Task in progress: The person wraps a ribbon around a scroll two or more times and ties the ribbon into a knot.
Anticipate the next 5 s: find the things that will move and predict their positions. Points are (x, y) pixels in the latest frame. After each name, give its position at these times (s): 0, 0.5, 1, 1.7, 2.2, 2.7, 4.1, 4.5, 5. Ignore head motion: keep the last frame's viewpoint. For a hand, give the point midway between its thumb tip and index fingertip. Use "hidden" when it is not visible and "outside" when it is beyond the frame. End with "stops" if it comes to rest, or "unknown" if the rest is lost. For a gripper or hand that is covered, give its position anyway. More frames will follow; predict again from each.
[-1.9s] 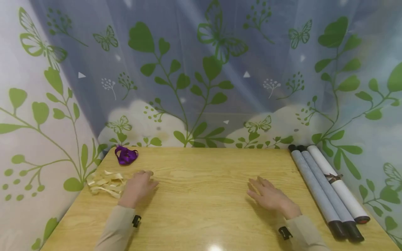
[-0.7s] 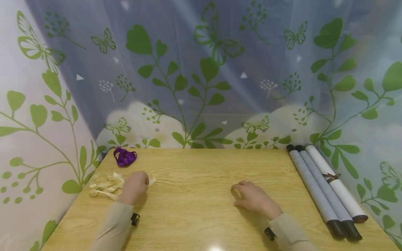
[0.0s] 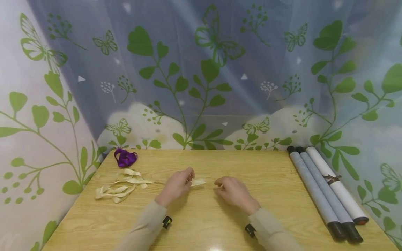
cream satin ribbon: (123, 185) (128, 184) (136, 198) (189, 200) (196, 197) (203, 193) (205, 187) (206, 187) (210, 186)
left hand: (193, 177) (205, 178) (194, 187) (183, 197) (187, 194) (182, 193) (151, 186) (161, 184) (174, 185)
right hand: (214, 185) (223, 171) unknown

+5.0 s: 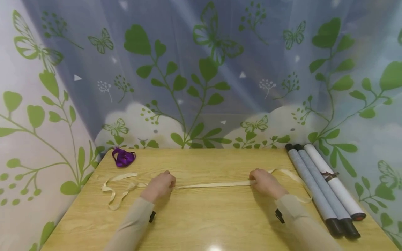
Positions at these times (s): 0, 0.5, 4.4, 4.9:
left hand: (173, 185) (168, 185) (187, 182) (187, 182)
right hand: (248, 180) (260, 182) unknown

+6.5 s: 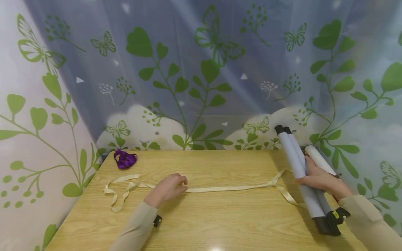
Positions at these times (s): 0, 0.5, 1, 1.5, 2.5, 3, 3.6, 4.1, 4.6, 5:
cream satin ribbon: (214, 189) (214, 189) (212, 189) (212, 189) (212, 189) (212, 189) (212, 189) (212, 189) (212, 189) (201, 189)
blue-gray double-roll scroll: (305, 177) (280, 178) (258, 181) (243, 182) (220, 188) (210, 190) (211, 190) stops
left hand: (188, 183) (191, 183) (195, 180) (207, 174) (213, 170) (211, 174) (212, 175) (212, 176) (202, 179) (196, 186)
right hand: (296, 164) (274, 167) (252, 168) (238, 170) (215, 173) (209, 176) (212, 177) (214, 177) (225, 181) (228, 183)

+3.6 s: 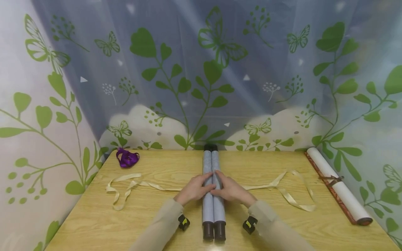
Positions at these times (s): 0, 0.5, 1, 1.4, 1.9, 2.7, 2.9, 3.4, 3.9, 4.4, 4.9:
cream satin ribbon: (249, 188) (249, 188) (249, 188) (202, 189) (202, 185) (202, 185) (201, 185) (201, 181) (226, 175) (224, 173) (212, 155)
left hand: (213, 175) (213, 176) (203, 179) (197, 185) (199, 184) (199, 181) (193, 181) (194, 171) (205, 161) (208, 153) (210, 149)
right hand: (213, 177) (215, 177) (226, 181) (229, 184) (225, 177) (233, 177) (239, 174) (239, 163) (228, 152) (219, 151) (208, 156)

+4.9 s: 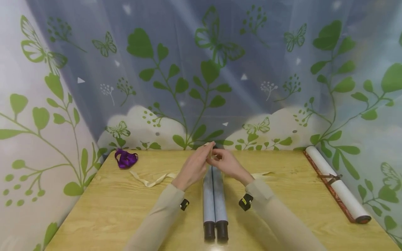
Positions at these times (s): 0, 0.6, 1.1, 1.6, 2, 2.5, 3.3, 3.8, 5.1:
cream satin ribbon: (210, 155) (212, 152) (209, 155) (212, 158) (211, 160) (209, 166) (204, 171) (201, 169) (210, 166)
left hand: (208, 149) (210, 149) (205, 148) (210, 163) (209, 175) (198, 178) (180, 181) (171, 178) (192, 170)
right hand: (206, 156) (209, 151) (210, 149) (214, 147) (214, 147) (215, 148) stops

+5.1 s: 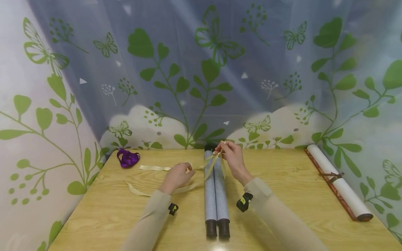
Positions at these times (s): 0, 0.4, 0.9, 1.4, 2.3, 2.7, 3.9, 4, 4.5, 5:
cream satin ribbon: (211, 165) (211, 162) (214, 160) (213, 160) (216, 169) (215, 173) (214, 175) stops
left hand: (194, 169) (201, 163) (210, 156) (205, 158) (194, 162) (187, 163) (161, 156) (159, 158) (157, 165) (166, 168)
right hand: (218, 145) (218, 145) (216, 145) (219, 145) (246, 138) (256, 139) (285, 141) (285, 141) (287, 149) (272, 151)

